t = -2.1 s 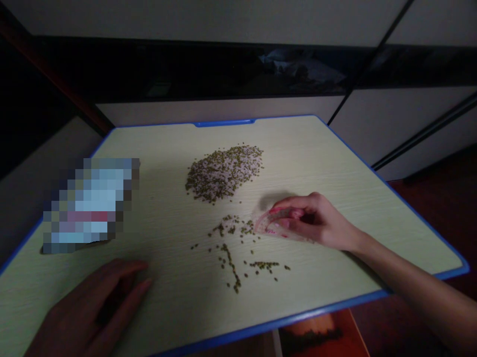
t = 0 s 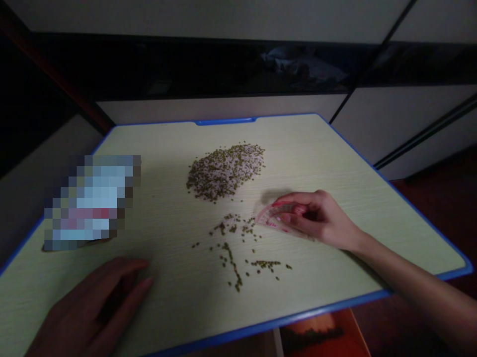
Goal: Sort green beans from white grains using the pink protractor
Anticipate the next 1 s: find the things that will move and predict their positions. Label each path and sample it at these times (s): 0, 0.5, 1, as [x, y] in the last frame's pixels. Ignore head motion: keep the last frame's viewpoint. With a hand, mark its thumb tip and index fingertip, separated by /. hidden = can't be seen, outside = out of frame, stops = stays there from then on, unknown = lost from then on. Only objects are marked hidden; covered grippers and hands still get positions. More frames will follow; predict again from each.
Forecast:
pink translucent protractor: [282, 219] [279, 214] [272, 210]
right hand: [282, 218]/[271, 214] [280, 214]/[269, 209] [273, 210]/[265, 205]

